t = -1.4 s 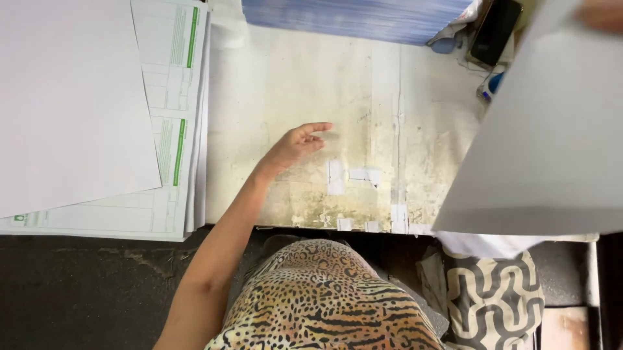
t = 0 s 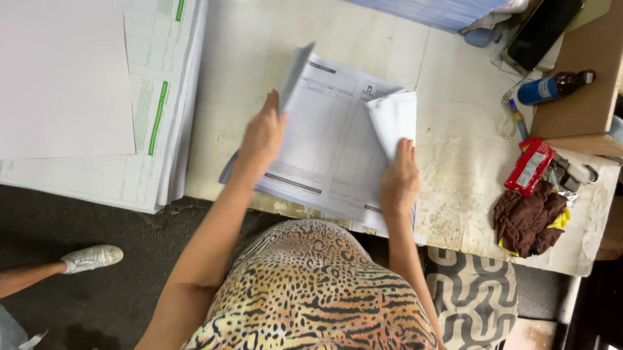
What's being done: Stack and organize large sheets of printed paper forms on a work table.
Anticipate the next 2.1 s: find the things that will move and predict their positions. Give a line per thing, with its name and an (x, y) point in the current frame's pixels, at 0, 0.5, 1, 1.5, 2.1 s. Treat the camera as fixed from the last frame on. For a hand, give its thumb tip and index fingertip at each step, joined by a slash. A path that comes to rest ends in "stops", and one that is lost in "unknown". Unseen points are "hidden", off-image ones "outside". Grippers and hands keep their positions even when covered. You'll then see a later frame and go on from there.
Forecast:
stack of large printed paper forms: (331, 146) (374, 135) (352, 122) (353, 109) (308, 147)
left hand: (282, 113)/(276, 114) (214, 142)/(213, 119) (220, 114)/(209, 95) (229, 86)/(226, 77) (267, 107)/(268, 87)
right hand: (406, 153)/(409, 143) (502, 203)/(526, 188) (473, 186)/(496, 177) (451, 158)/(466, 146) (379, 188)/(358, 166)

